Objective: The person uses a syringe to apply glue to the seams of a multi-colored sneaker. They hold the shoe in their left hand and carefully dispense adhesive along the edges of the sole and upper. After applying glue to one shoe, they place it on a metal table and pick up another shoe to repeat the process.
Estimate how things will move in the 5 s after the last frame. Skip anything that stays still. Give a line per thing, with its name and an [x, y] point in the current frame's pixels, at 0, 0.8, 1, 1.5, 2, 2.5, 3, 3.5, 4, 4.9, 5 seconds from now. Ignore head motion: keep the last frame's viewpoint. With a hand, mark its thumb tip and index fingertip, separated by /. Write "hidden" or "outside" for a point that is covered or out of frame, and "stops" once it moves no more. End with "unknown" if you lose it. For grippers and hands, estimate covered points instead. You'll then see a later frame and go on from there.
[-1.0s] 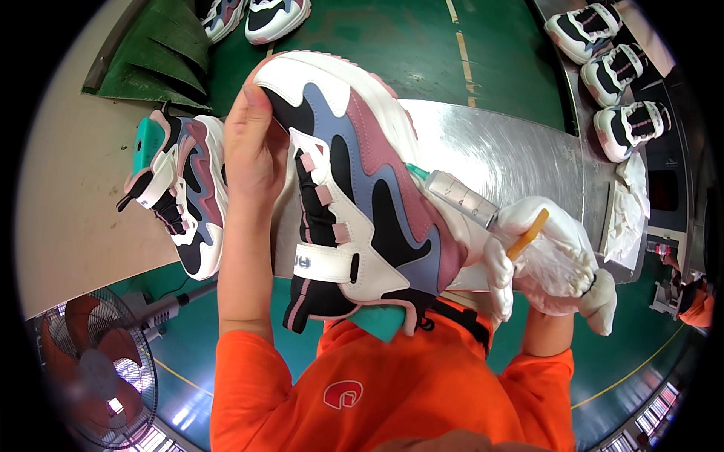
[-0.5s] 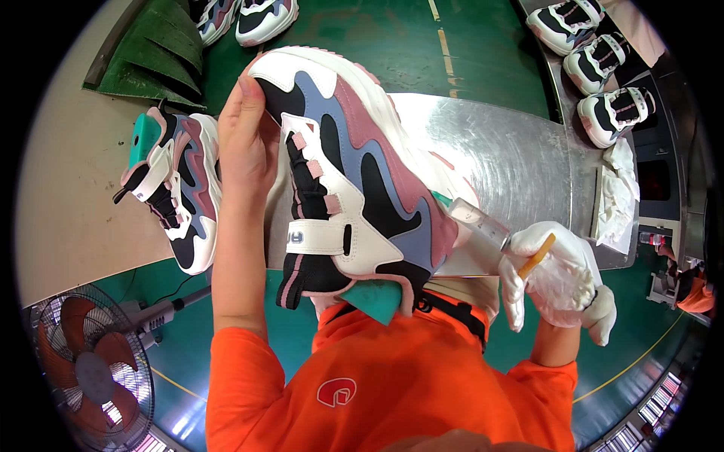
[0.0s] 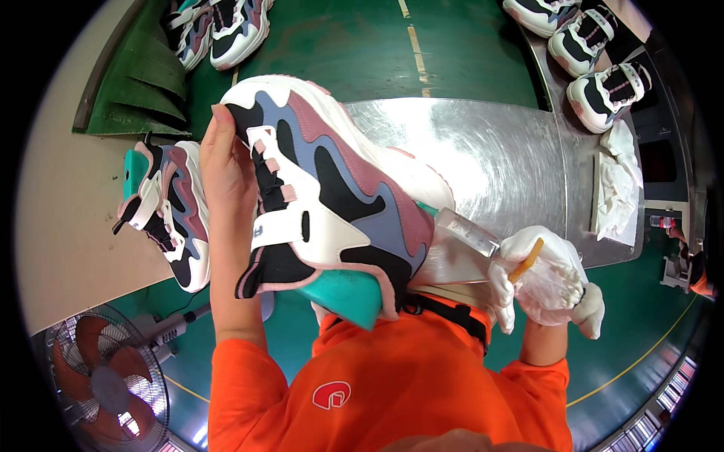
multi-colored sneaker with teal last: [334, 198] [319, 191] [326, 180] [331, 176] [317, 213] [321, 215] [338, 222] [364, 236] [383, 242] [365, 240] [366, 241]
glue syringe with green tip: [471, 235] [480, 228] [481, 223] [473, 216] [462, 214] [467, 212] [468, 215] [476, 228] [471, 239] [530, 208] [512, 192]
left hand: [216, 105]/[244, 97] [221, 98]/[251, 121] [240, 107]/[261, 118] [252, 163]/[249, 151] [239, 238]/[241, 222] [245, 274]/[259, 258] [289, 312]/[302, 295] [347, 344]/[344, 310] [380, 350]/[378, 311] [363, 348]/[376, 311] [363, 348]/[375, 310]
right hand: [588, 335]/[503, 246] [577, 319]/[490, 245] [566, 337]/[498, 240] [544, 342]/[490, 234] [519, 348]/[478, 237] [515, 345]/[476, 235] [505, 335]/[469, 231] [500, 337]/[473, 241] [498, 372]/[477, 254] [479, 348]/[524, 227] [447, 321]/[506, 217]

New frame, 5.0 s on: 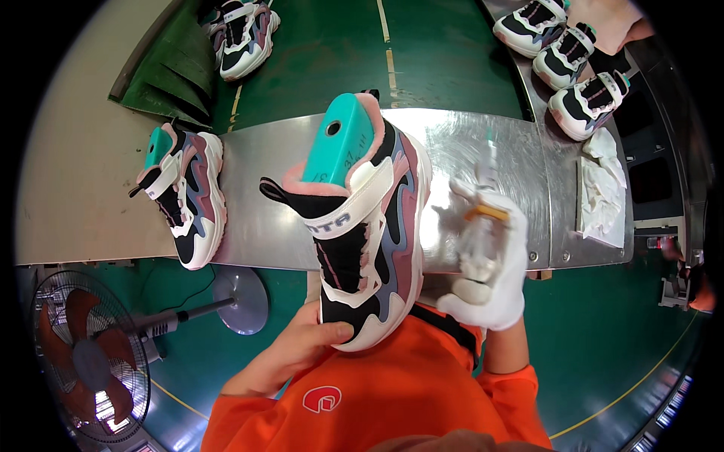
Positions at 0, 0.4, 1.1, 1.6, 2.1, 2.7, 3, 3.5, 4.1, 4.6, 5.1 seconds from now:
multi-colored sneaker with teal last: [360, 226] [362, 227] [355, 222] [346, 207] [326, 64] [295, 13] stops
glue syringe with green tip: [488, 175] [444, 170] [537, 114] [553, 148] [569, 228] [568, 239] [577, 219] [580, 216] [583, 233] [404, 173] [364, 168]
multi-colored sneaker with teal last: [529, 27] [529, 27] [529, 27] [529, 27] [529, 27] [529, 27] [515, 26] [375, 155] [397, 180] [342, 216] [330, 214]
left hand: [350, 331]/[365, 301] [351, 330]/[364, 299] [336, 323]/[353, 297] [311, 300]/[335, 274] [282, 107]/[302, 116] [487, 7]/outside [512, 18]/[492, 7] [360, 169]/[333, 131] [341, 198]/[353, 136] [338, 272]/[347, 263] [337, 267]/[344, 259]
right hand: [432, 301]/[482, 197] [411, 284]/[434, 192] [450, 155]/[506, 114] [460, 187]/[521, 148] [531, 224]/[582, 215] [517, 239]/[573, 229] [529, 210]/[565, 206] [541, 217]/[567, 204] [559, 253]/[574, 214] [587, 195]/[444, 161] [564, 162]/[394, 157]

